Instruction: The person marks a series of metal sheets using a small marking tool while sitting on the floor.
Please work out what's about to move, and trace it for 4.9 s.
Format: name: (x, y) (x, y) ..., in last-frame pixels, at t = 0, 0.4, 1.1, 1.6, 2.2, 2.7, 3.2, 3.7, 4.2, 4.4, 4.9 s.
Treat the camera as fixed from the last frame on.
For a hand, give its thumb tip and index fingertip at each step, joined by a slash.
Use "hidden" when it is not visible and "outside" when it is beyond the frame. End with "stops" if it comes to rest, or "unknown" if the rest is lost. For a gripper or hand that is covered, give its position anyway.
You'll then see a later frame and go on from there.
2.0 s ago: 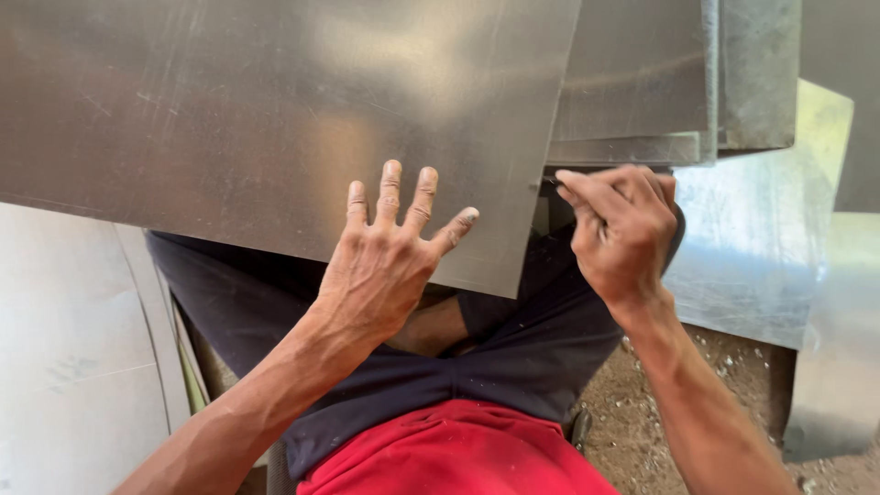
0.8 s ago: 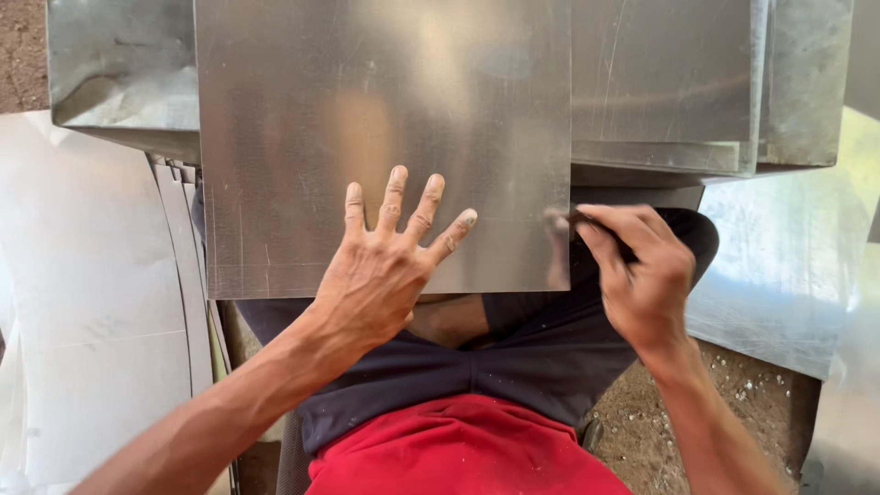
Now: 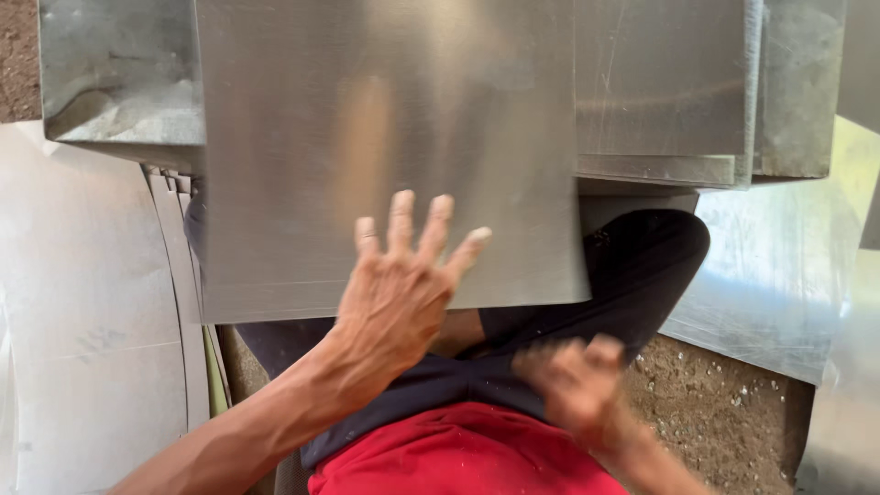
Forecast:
small dark marking tool: (523, 362) (598, 235) (621, 263) (634, 268) (517, 275) (550, 276) (434, 285) (251, 363) (437, 336) (525, 334) (603, 176)
rectangular metal sheet: (390, 138) (385, 132) (391, 133) (360, 124) (348, 133) (333, 121) (211, 203) (65, 366) (120, 351) stops
rectangular metal sheet: (660, 76) (660, 76) (660, 76) (660, 76) (660, 76) (660, 76) (660, 76) (660, 76) (660, 76) (473, 69) (340, 88)
left hand: (415, 289)/(470, 225) (447, 268)/(509, 195) (452, 264)/(509, 203) (381, 277)/(460, 211) (384, 277)/(436, 229) (448, 329)/(441, 305) (248, 371)/(263, 374) (168, 485)/(162, 480) (462, 25)/outside (460, 151)/(444, 80) (448, 245)/(515, 205)
right hand: (546, 330)/(530, 328) (608, 243)/(614, 228) (629, 286)/(633, 263) (616, 261)/(626, 251) (539, 252)/(508, 242) (566, 272)/(543, 271) (385, 291)/(412, 299) (232, 380)/(254, 369) (430, 349)/(416, 342) (532, 350)/(529, 329) (620, 194)/(620, 180)

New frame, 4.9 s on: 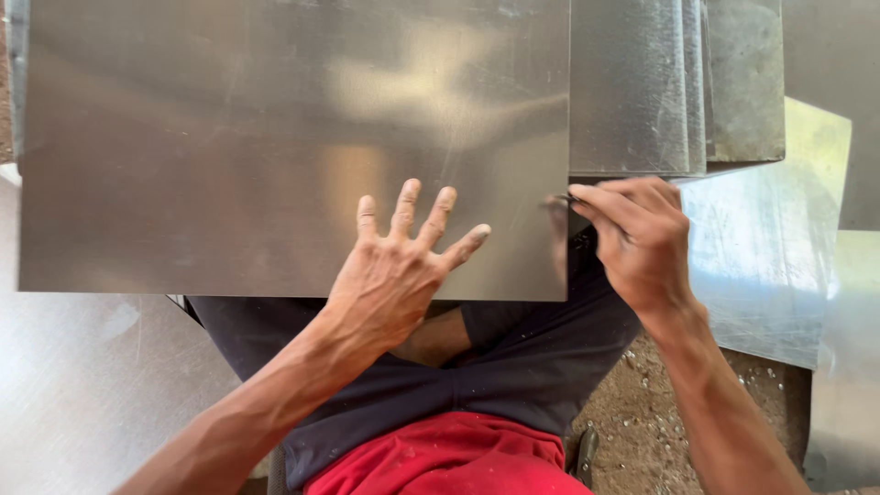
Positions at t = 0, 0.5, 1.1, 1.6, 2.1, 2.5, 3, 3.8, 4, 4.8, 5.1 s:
small dark marking tool: (568, 199) (546, 219) (592, 264) (681, 271) (574, 312) (570, 247) (518, 270) (560, 223) (506, 195) (523, 356) (584, 258)
rectangular metal sheet: (296, 131) (321, 129) (359, 143) (366, 128) (351, 153) (308, 127) (290, 127) (331, 154) (310, 154) (384, 157) (387, 154)
left hand: (421, 272)/(483, 231) (419, 292)/(484, 239) (451, 275)/(514, 213) (451, 278)/(513, 217) (448, 281)/(514, 221) (360, 250)/(461, 208) (412, 279)/(468, 228) (380, 284)/(443, 221) (355, 299)/(412, 249) (419, 294)/(479, 241) (430, 293)/(494, 227)
right hand: (586, 216)/(584, 203) (567, 221)/(544, 212) (602, 283)/(606, 270) (676, 262)/(667, 256) (545, 301)/(557, 287) (598, 277)/(603, 265) (538, 258)/(511, 254) (567, 240)/(570, 221) (530, 206)/(528, 194) (551, 362)/(538, 365) (583, 266)/(587, 253)

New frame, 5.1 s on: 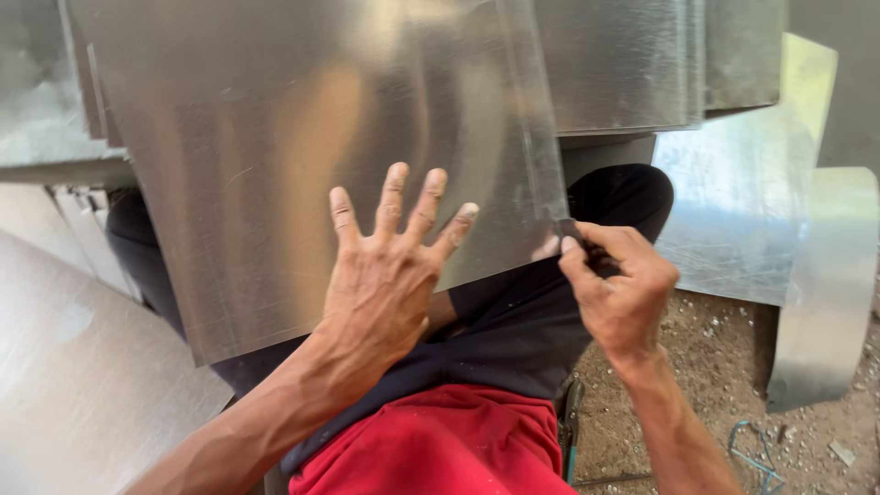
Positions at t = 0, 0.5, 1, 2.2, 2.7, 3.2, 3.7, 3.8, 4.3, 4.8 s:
small dark marking tool: (568, 231) (650, 244) (460, 293) (509, 358) (586, 234) (517, 148) (505, 218) (519, 192) (469, 385) (535, 253)
rectangular metal sheet: (337, 138) (334, 143) (322, 144) (300, 114) (213, 94) (242, 111) (233, 122) (235, 126) (258, 152) (277, 152)
left hand: (407, 279)/(472, 204) (405, 281)/(467, 211) (413, 288)/(463, 209) (265, 324)/(366, 279) (411, 199)/(450, 126) (375, 274)/(444, 219) (366, 264)/(435, 197) (362, 290)/(433, 224) (400, 292)/(461, 221) (424, 269)/(475, 203)
right hand: (567, 240)/(571, 226) (654, 231)/(645, 222) (467, 293)/(479, 268) (534, 352)/(521, 349) (584, 245)/(585, 220) (534, 155)/(531, 146) (531, 217)/(524, 215) (534, 197)/(527, 196) (484, 361)/(462, 358) (513, 244)/(512, 227)

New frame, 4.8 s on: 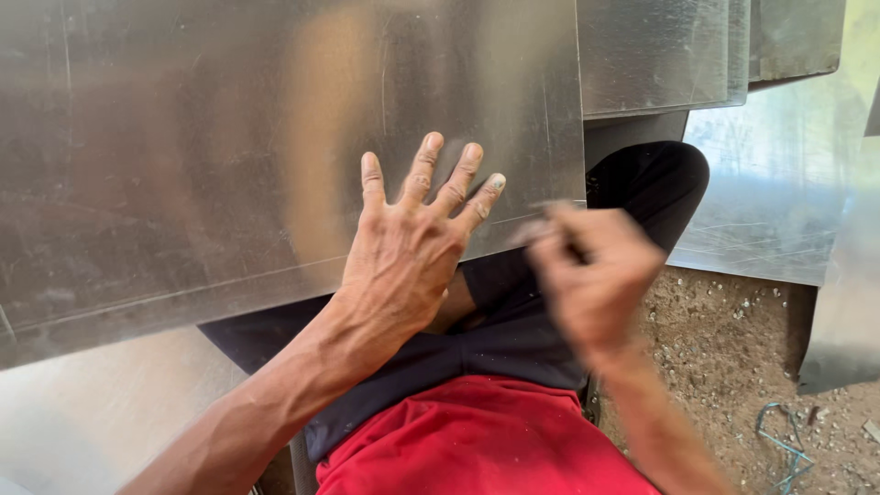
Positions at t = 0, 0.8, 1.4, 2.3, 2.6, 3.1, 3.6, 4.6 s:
small dark marking tool: (553, 227) (571, 250) (517, 141) (652, 225) (505, 150) (488, 343) (457, 238) (593, 231)
rectangular metal sheet: (282, 124) (292, 123) (230, 102) (325, 94) (303, 95) (344, 103) (346, 103) (312, 109)
left hand: (436, 246)/(489, 176) (434, 246)/(490, 173) (384, 237)/(439, 189) (269, 298)/(346, 249) (357, 256)/(416, 196) (399, 257)/(453, 190) (421, 246)/(465, 168) (357, 251)/(422, 192)
right hand: (530, 218)/(529, 200) (545, 243)/(555, 224) (535, 159)/(534, 152) (658, 214)/(632, 199) (529, 167)/(529, 152) (513, 329)/(494, 323) (464, 226)/(474, 205) (572, 221)/(584, 210)

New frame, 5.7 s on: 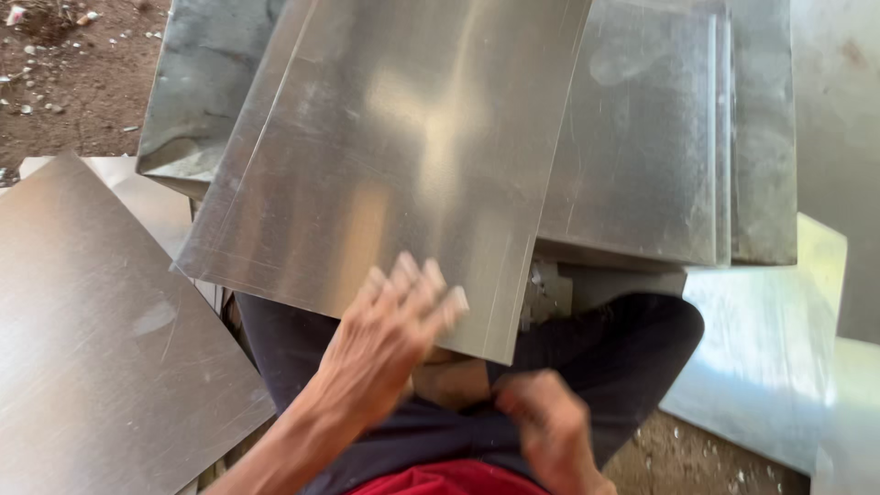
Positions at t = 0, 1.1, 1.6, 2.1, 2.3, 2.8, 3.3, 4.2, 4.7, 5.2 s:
small dark marking tool: (500, 395) (334, 311) (449, 345) (464, 360) (473, 353) (595, 364) (703, 397) (668, 308) (650, 267) (625, 390)
rectangular metal sheet: (406, 131) (220, 296) stops
rectangular metal sheet: (635, 131) (635, 131) (635, 131) (635, 131) (635, 131) (635, 131) (585, 135) (478, 159) (492, 150) (497, 149)
left hand: (427, 349)/(470, 301) (193, 454)/(225, 456) (437, 375)/(431, 335) (452, 386)/(447, 352) (463, 381)/(455, 361) (570, 135)/(562, 70) (445, 254)/(486, 206) (498, 301)/(570, 281) (503, 314)/(585, 281) (526, 318)/(608, 280)
right hand: (518, 396)/(513, 395) (308, 265)/(283, 301) (483, 310)/(409, 300) (495, 327)/(423, 320) (492, 347)/(441, 334) (593, 361)/(572, 348) (713, 391)/(697, 376) (671, 320)/(680, 304) (661, 284)/(656, 276) (647, 327)/(646, 318)

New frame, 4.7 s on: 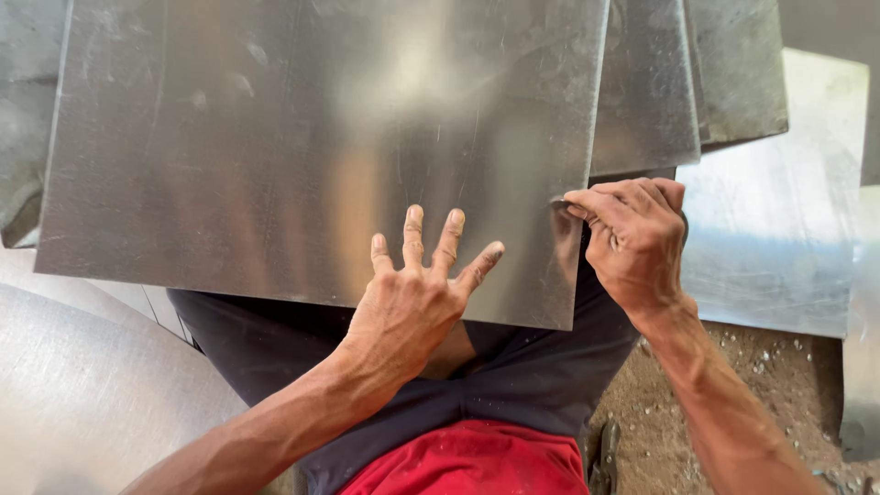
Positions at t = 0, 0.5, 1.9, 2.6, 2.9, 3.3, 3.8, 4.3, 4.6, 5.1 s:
small dark marking tool: (561, 201) (569, 342) (545, 322) (539, 289) (518, 340) (571, 242) (494, 267) (566, 255) (571, 264) (642, 283)
rectangular metal sheet: (323, 138) (314, 138) (347, 144) (329, 149) (308, 129) (330, 157) (332, 169) (378, 172) (371, 177) (364, 186)
left hand: (423, 305)/(495, 241) (445, 303)/(517, 233) (465, 286)/(536, 228) (420, 288)/(472, 234) (410, 296)/(459, 246) (330, 372)/(345, 275) (361, 320)/(418, 244) (439, 296)/(479, 219) (445, 299)/(481, 224) (429, 303)/(478, 227)
right hand: (578, 215)/(568, 209) (575, 268)/(571, 258) (552, 328)/(561, 313) (555, 270)/(531, 267) (533, 318)/(523, 309) (582, 252)/(576, 228) (499, 294)/(490, 289) (551, 270)/(555, 256) (576, 275)/(583, 262) (649, 263)/(642, 251)

